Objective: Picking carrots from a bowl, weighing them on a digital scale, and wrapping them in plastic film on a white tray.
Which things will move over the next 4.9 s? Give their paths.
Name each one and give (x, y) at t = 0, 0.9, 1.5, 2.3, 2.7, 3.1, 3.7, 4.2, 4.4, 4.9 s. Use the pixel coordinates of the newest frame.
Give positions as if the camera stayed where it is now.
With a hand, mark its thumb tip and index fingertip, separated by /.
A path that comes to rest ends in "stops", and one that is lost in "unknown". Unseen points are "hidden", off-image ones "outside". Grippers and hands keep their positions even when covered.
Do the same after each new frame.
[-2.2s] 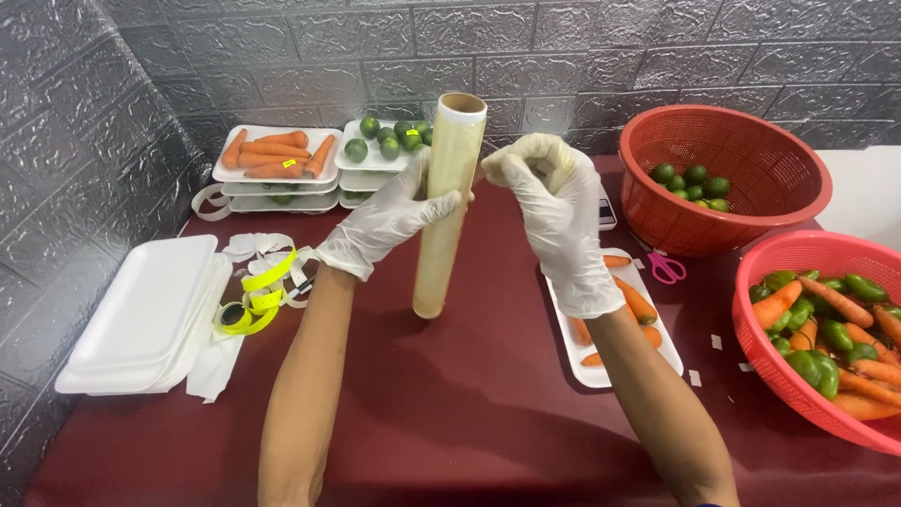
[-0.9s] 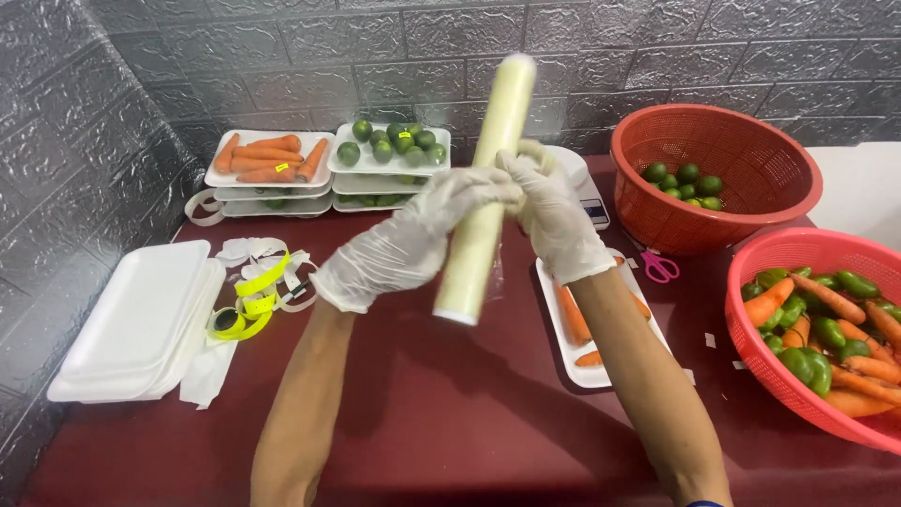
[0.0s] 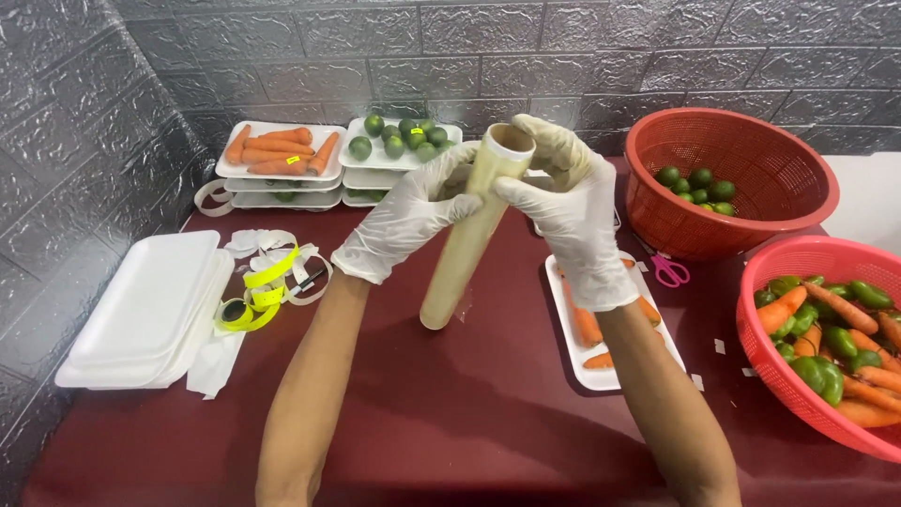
roll of plastic cling film: (472, 230) (462, 212) (459, 214) (440, 203) (436, 205) (418, 189) (418, 193) (404, 188) (394, 186) (373, 184)
left hand: (489, 198)/(491, 138) (483, 180)/(475, 120) (468, 175)/(461, 119) (450, 162)/(450, 110) (439, 157)/(439, 103) (426, 146)/(416, 90) (410, 145)/(410, 88) (394, 133)/(385, 78) (382, 128)/(372, 75) (337, 130)/(362, 82)
right hand: (486, 185)/(520, 120) (520, 147)/(515, 167) (536, 139)/(544, 136) (487, 184)/(494, 189) (492, 182)/(490, 181) (445, 231)/(444, 222) (477, 208)/(474, 209) (441, 287)/(434, 260) (439, 287)/(440, 282) (456, 283)/(454, 280)

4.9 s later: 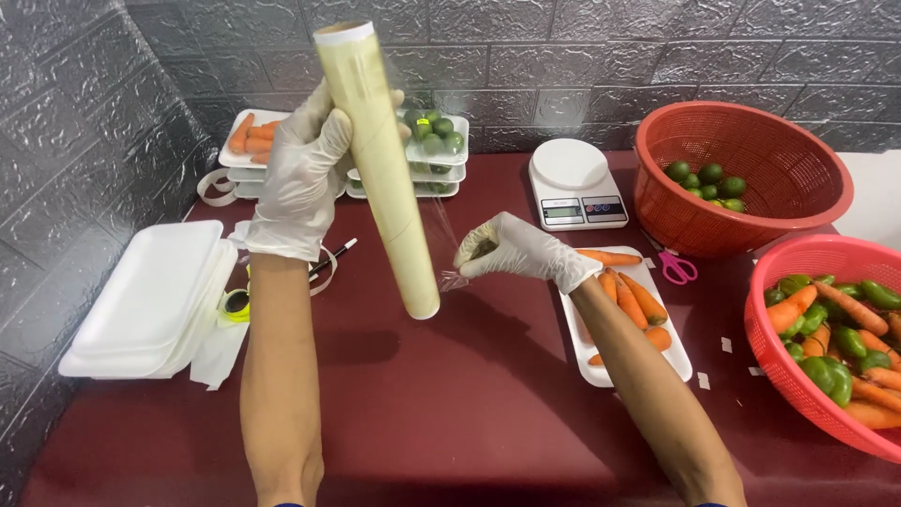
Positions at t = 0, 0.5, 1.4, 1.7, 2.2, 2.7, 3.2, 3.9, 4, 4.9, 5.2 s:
roll of plastic cling film: (383, 175) (423, 225) (454, 235) (479, 227) (471, 221) (400, 183) (376, 172) (380, 184) (389, 187) (397, 200) (426, 208)
left hand: (347, 118)/(372, 68) (429, 167)/(433, 114) (489, 176)/(483, 132) (517, 179)/(487, 119) (494, 153)/(482, 102) (403, 110)/(388, 57) (377, 102)/(355, 46) (384, 118)/(376, 56) (398, 124)/(389, 60) (411, 131)/(399, 70) (452, 151)/(447, 83)
right hand: (463, 276)/(461, 274) (500, 167)/(453, 183) (547, 141)/(539, 156) (574, 136)/(563, 146) (586, 127)/(577, 138) (470, 281)/(435, 247) (428, 298)/(433, 297) (463, 262)/(435, 245) (471, 217)/(438, 209) (491, 174)/(449, 186) (516, 157)/(469, 183)

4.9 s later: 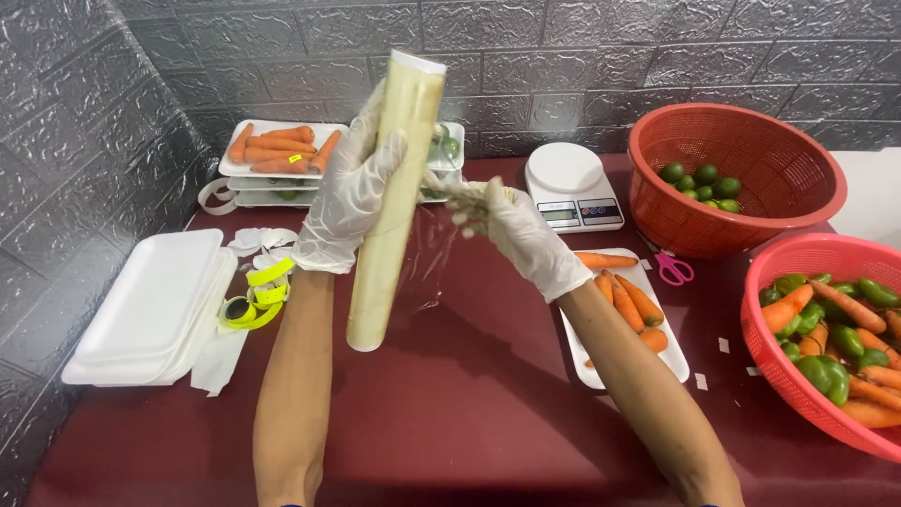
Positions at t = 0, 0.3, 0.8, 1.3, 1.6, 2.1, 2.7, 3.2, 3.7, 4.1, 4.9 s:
roll of plastic cling film: (391, 204) (423, 211) (452, 213) (476, 202) (490, 210) (475, 205) (472, 184) (471, 187) (437, 189) (393, 250) (383, 306)
left hand: (404, 137)/(393, 78) (444, 156)/(439, 89) (459, 166)/(451, 94) (498, 182)/(454, 97) (485, 163)/(449, 90) (499, 191)/(440, 96) (480, 194)/(458, 120) (505, 191)/(446, 126) (461, 180)/(409, 121) (416, 207)/(400, 199) (404, 268)/(374, 268)
right hand: (485, 178)/(445, 191) (510, 161)/(464, 187) (542, 157)/(534, 167) (570, 142)/(561, 144) (595, 131)/(584, 133) (602, 123)/(592, 128) (625, 111)/(617, 114) (650, 107)/(642, 118) (654, 96)/(651, 114) (570, 149)/(567, 152) (492, 231)/(500, 233)

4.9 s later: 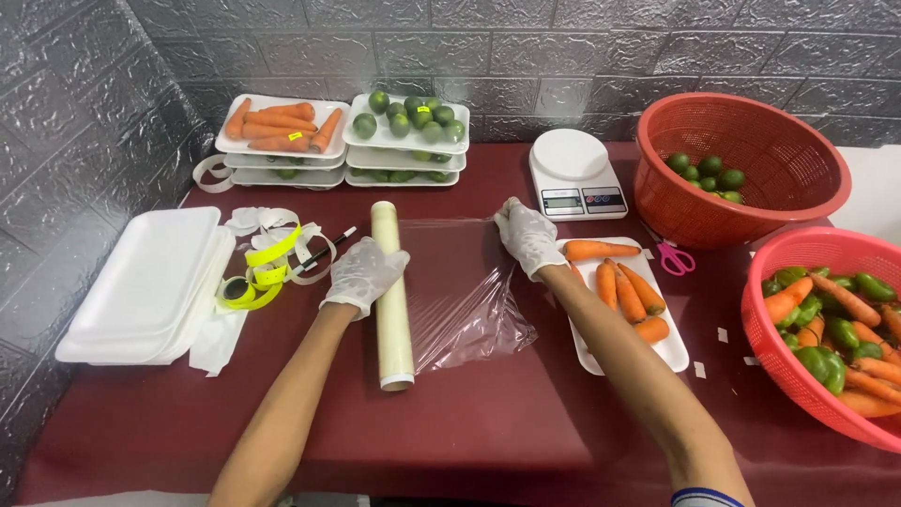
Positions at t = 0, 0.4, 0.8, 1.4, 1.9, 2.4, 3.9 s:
left hand: (408, 253)/(377, 253) (402, 254)/(367, 238) (406, 264)/(399, 237) (452, 216)/(451, 208) (485, 225)/(488, 224) (498, 233)/(504, 228) (489, 218)/(496, 211)
right hand: (496, 217)/(504, 219) (500, 215)/(510, 211) (513, 214)/(521, 200) (494, 286)/(496, 277) (514, 346)/(509, 349) (529, 340)/(516, 350) (513, 388)/(518, 361)

